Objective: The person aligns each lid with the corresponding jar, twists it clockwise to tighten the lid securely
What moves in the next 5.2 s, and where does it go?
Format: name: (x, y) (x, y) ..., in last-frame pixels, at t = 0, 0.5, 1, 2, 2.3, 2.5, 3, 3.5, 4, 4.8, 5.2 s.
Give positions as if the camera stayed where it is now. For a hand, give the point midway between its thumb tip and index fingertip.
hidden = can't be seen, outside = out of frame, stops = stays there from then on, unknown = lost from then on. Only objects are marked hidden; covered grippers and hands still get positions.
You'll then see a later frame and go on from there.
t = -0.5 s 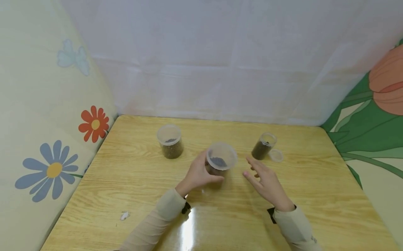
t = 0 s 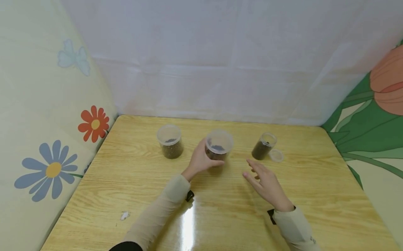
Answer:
wide clear jar with brown contents: (217, 150) (216, 141) (217, 141) (216, 143) stops
large translucent lid: (220, 142) (218, 131) stops
left hand: (220, 149) (219, 140) (220, 140) (217, 142) (212, 146) (210, 149) (207, 159) (208, 169) (219, 170) (242, 176) (248, 179)
right hand: (248, 168) (248, 170) (248, 170) (249, 172) (251, 172) (252, 172) (254, 176) (259, 183) (266, 183) (283, 189) (286, 190)

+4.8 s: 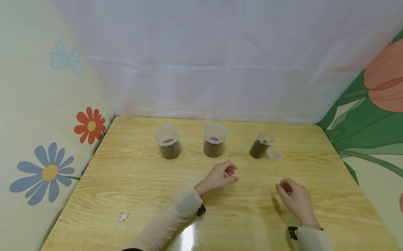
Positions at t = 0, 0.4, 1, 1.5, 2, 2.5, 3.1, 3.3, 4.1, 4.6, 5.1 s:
left hand: (240, 175) (246, 178) (253, 166) (259, 152) (263, 145) (263, 143) stops
right hand: (281, 187) (283, 188) (283, 185) (284, 186) (284, 186) (283, 183) (282, 168) (282, 163) (277, 151) (273, 151) (273, 152)

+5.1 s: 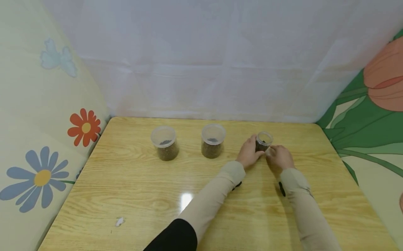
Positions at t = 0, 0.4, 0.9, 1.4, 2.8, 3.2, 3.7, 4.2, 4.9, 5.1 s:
narrow clear jar with dark contents: (263, 143) (262, 144) (263, 145) (263, 150) (249, 162) (244, 166) (236, 169) (226, 170) (217, 172) (215, 174)
small translucent lid: (270, 151) (271, 152) (272, 156) (273, 160) (263, 168) (259, 171) (251, 173) (245, 176) (235, 178) (233, 179)
left hand: (264, 143) (264, 145) (266, 147) (265, 151) (251, 162) (248, 166) (239, 170) (229, 171) (220, 174) (219, 174)
right hand: (272, 152) (276, 152) (277, 156) (277, 161) (266, 169) (262, 170) (253, 173) (246, 175) (237, 178) (235, 179)

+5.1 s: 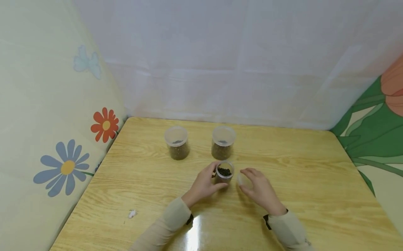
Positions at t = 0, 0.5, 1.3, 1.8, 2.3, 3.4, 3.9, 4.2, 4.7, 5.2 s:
small translucent lid: (242, 180) (241, 182) (243, 182) (247, 177) (245, 174) (233, 175) stops
right hand: (243, 180) (242, 182) (243, 181) (246, 178) (244, 175) (233, 177) stops

